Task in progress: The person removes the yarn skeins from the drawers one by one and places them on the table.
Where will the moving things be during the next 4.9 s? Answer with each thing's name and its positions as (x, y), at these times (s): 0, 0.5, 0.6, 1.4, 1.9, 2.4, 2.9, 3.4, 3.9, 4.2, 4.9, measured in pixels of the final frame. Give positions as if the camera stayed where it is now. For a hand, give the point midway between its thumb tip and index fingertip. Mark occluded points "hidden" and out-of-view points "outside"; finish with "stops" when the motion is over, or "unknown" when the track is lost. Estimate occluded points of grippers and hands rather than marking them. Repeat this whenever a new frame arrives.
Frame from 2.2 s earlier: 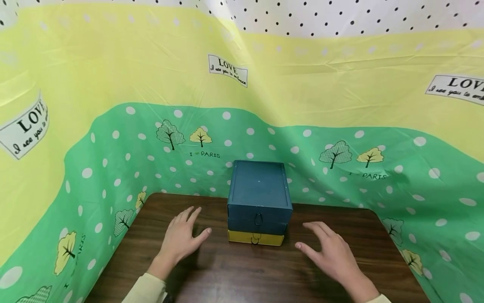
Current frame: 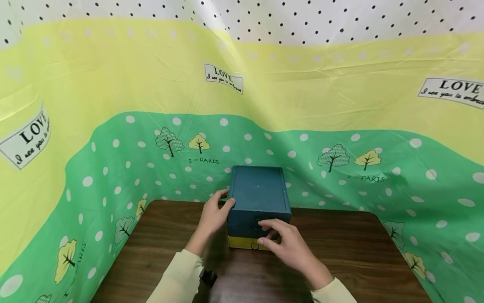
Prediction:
top dark blue drawer: (258, 221) (258, 221) (258, 221) (258, 225) (258, 230) (258, 238) (258, 246) stops
right hand: (265, 233) (263, 235) (262, 235) (264, 240) (263, 249) (264, 259) (265, 269) (264, 273) (269, 266) (275, 253) (273, 233)

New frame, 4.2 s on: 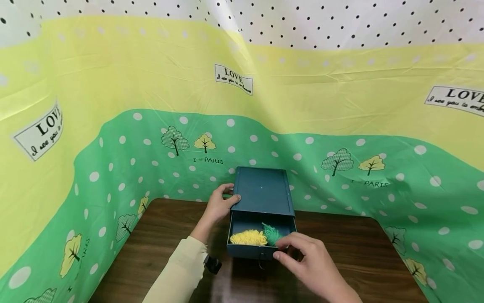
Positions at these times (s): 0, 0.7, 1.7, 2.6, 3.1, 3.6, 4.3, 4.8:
green yarn skein: (273, 234) (273, 234) (274, 229) (296, 218) (314, 214) (318, 221) (309, 227) (309, 237)
right hand: (282, 254) (279, 234) (276, 233) (297, 215) (316, 209) (320, 216) (317, 228) (316, 238)

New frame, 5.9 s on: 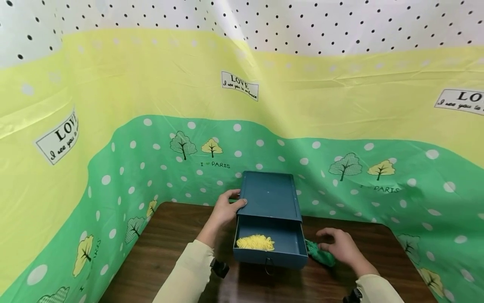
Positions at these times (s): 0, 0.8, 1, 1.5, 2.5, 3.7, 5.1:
right hand: (325, 243) (322, 223) (319, 220) (308, 220) (278, 234) (268, 246) (268, 246)

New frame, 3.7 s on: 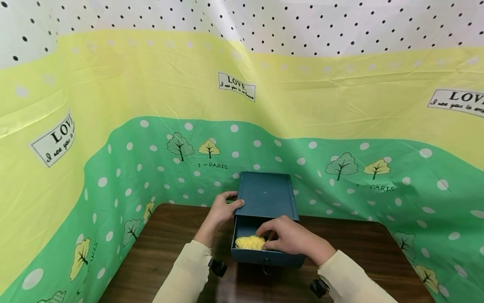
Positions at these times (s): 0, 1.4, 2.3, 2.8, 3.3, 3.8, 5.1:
yellow yarn skein: (251, 243) (248, 242) (264, 235) (279, 227) (296, 222) (313, 220) (344, 242)
right hand: (266, 245) (266, 246) (281, 237) (296, 230) (311, 223) (328, 222) (358, 243)

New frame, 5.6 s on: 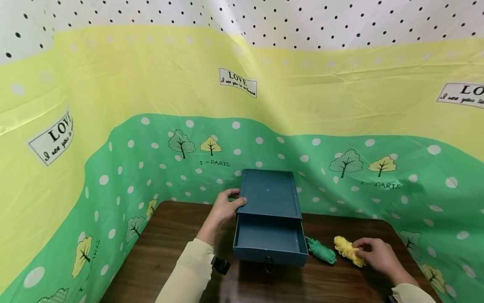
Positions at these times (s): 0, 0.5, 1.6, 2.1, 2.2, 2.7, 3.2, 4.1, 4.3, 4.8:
right hand: (363, 252) (362, 254) (351, 246) (337, 244) (335, 245) (324, 251) (310, 262) (286, 280) (282, 282) (276, 276)

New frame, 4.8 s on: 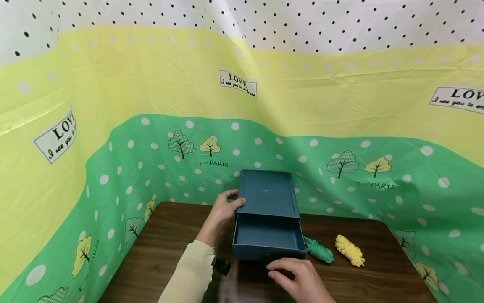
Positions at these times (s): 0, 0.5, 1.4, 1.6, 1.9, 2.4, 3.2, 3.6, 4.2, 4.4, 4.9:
top dark blue drawer: (268, 250) (268, 242) (267, 227) (267, 225) stops
right hand: (275, 274) (274, 264) (273, 240) (273, 238) (273, 236) (274, 235) (277, 245) (273, 249) (272, 252) (272, 253) (272, 260)

